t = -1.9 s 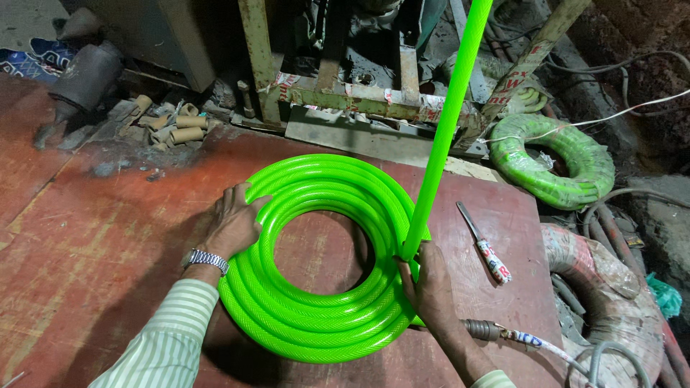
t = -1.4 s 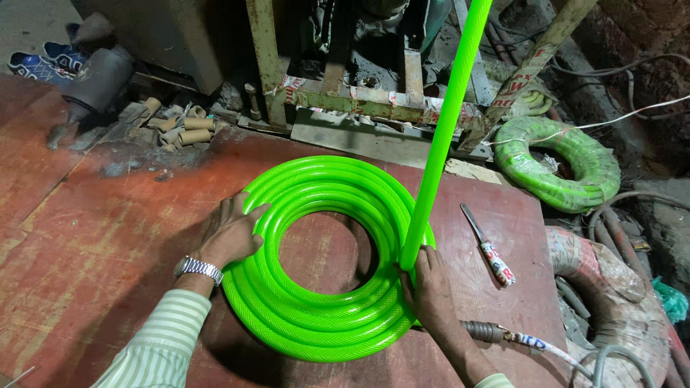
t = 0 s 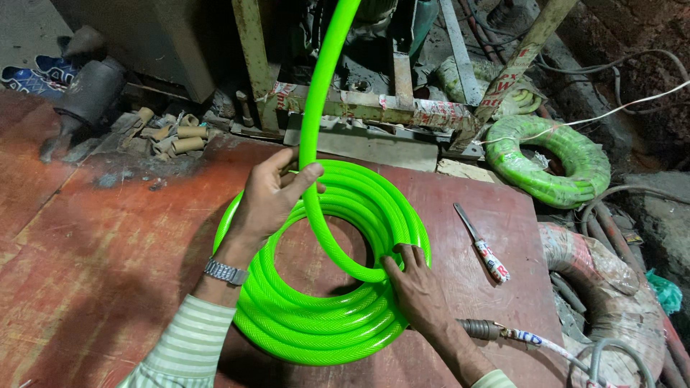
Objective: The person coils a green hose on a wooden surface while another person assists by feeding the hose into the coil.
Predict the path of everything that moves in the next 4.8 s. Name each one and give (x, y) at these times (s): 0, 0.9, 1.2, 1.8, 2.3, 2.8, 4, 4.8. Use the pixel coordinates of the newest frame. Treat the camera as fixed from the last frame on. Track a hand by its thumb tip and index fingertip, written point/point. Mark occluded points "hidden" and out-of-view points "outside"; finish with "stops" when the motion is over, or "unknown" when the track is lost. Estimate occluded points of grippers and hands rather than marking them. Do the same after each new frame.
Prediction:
bright green hose: (334, 191) (327, 187) (327, 187) (326, 188) (326, 187) (326, 188) (324, 187) (315, 186)
left hand: (319, 169)/(316, 167) (256, 185)/(256, 176) (259, 195)/(261, 183) (273, 221)/(270, 210) (272, 239)/(266, 227) (270, 256)/(265, 259) (266, 213)/(262, 189) (265, 224)/(265, 199)
right hand: (400, 278)/(386, 259) (363, 285)/(348, 267) (374, 285)/(354, 265) (389, 304)/(369, 274) (352, 319)/(334, 296) (358, 321)/(334, 303) (282, 307)/(278, 288) (319, 204)/(323, 180)

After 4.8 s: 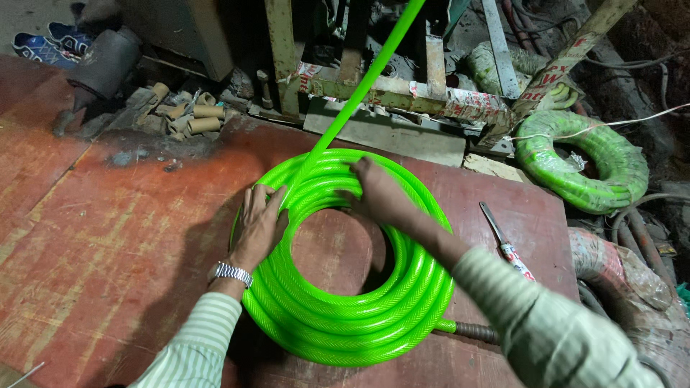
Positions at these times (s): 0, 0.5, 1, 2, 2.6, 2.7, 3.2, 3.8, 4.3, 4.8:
bright green hose: (336, 178) (343, 177) (338, 177) (346, 184) (347, 183) stops
left hand: (282, 216)/(283, 189) (281, 214)/(291, 191) (283, 213)/(293, 191) (281, 213)/(295, 195) (279, 213)/(294, 199) stops
right hand: (341, 199)/(346, 173) outside outside (516, 132)/(524, 124) (507, 181)/(517, 173) (492, 185)/(503, 178) (488, 217)/(497, 212) (466, 240)/(469, 239) (412, 255)/(419, 254) (387, 267)/(396, 250)

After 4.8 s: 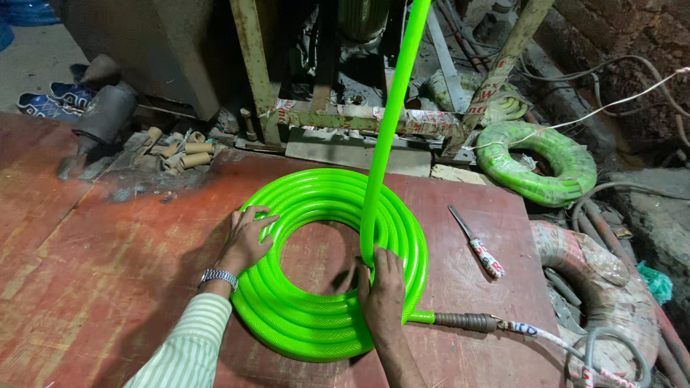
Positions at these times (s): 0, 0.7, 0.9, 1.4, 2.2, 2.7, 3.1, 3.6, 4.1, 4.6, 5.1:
left hand: (268, 237)/(278, 218) (265, 253)/(267, 231) (269, 262)/(267, 237) (276, 255)/(268, 232) (269, 189)/(270, 191) (261, 204)/(252, 187) (263, 215)/(259, 198) (272, 230)/(260, 193) (273, 241)/(269, 206) (277, 249)/(274, 216) (283, 252)/(277, 217)
right hand: (365, 264)/(371, 249) (364, 278)/(364, 255) (363, 281)/(362, 255) (362, 287)/(354, 259) (323, 285)/(332, 265) (341, 295)/(319, 266) (339, 293)/(318, 271) (354, 305)/(328, 287) (342, 303)/(331, 292) (329, 304)/(330, 295) (329, 301)/(328, 294)

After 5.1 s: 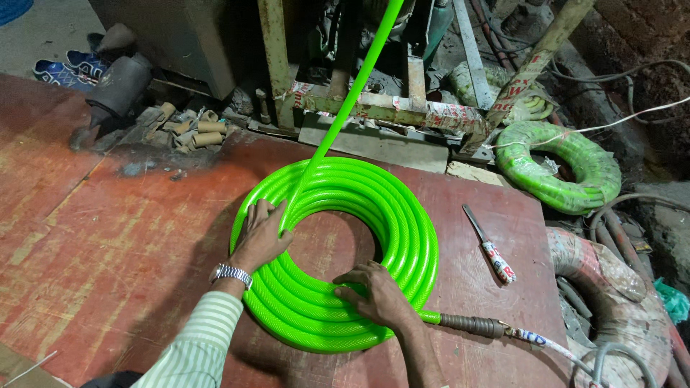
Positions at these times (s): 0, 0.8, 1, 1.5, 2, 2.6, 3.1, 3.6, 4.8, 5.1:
left hand: (290, 237)/(286, 201) (285, 233)/(293, 212) (286, 234)/(294, 213) (285, 235)/(294, 216) (283, 232)/(292, 218) (283, 234)/(292, 215) (283, 233)/(292, 214) (283, 232)/(290, 214) (287, 248)/(287, 215) (319, 252)/(316, 228)
right hand: (335, 291)/(333, 284) (390, 18)/(435, 8) (384, 48)/(385, 48) (451, 183)/(440, 181) (442, 206)/(453, 201) (417, 226)/(422, 225) (402, 235)/(412, 233) (398, 239)/(408, 234) (387, 251)/(400, 244) (389, 251)/(397, 240)

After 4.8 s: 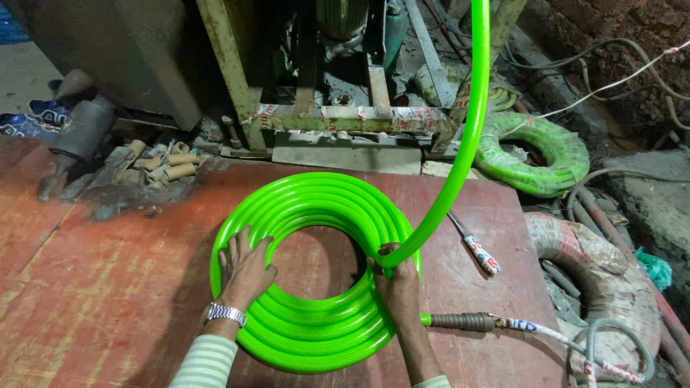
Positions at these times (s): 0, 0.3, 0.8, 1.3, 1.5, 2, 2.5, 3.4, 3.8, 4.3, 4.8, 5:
left hand: (272, 272)/(268, 239) (302, 272)/(297, 249) (367, 229)/(364, 225) (258, 223)/(251, 203) (268, 239)/(259, 206) (264, 245)/(255, 212) (241, 222)/(227, 196) (255, 240)/(248, 215) (257, 246)/(253, 221) (260, 247)/(257, 222) (261, 246)/(265, 219) (259, 250)/(259, 223)
right hand: (370, 262)/(382, 253) (372, 261)/(377, 250) (389, 284)/(370, 254) (374, 259)/(382, 242) (366, 254)/(381, 246) (364, 257)/(386, 249) (366, 258)/(384, 248) (368, 264)/(379, 250) (364, 263)/(379, 249) (353, 248)/(374, 240) (340, 127)/(335, 137) (428, 69)/(416, 76)

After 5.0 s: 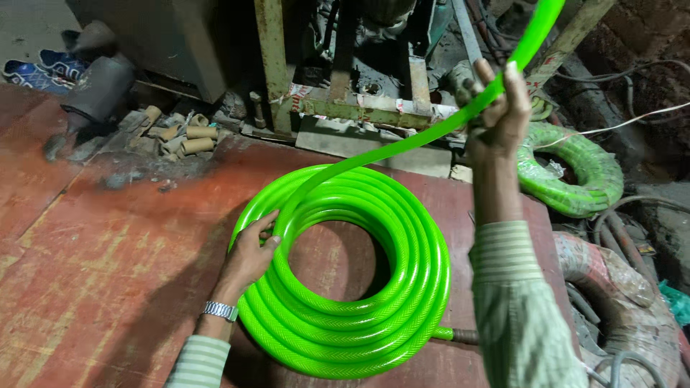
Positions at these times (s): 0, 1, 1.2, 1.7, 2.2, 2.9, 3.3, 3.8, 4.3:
bright green hose: (343, 194) (350, 194) (349, 195) (347, 195) (347, 194) (349, 195) (352, 195) (362, 196) (395, 210)
left hand: (278, 239)/(279, 211) (276, 235)/(285, 214) (277, 236)/(285, 215) (277, 236)/(286, 214) (276, 235)/(285, 213) (275, 237)/(284, 218) (264, 227)/(274, 210) (367, 164)/(374, 152) (445, 137)/(428, 111)
right hand: (507, 66)/(487, 73) (478, 150)/(495, 138) (475, 165)/(490, 148) (454, 190)/(473, 178) (436, 214)/(457, 203) (417, 242)/(438, 235) (416, 263)/(438, 248) (413, 273)/(424, 256) (411, 285)/(410, 259)

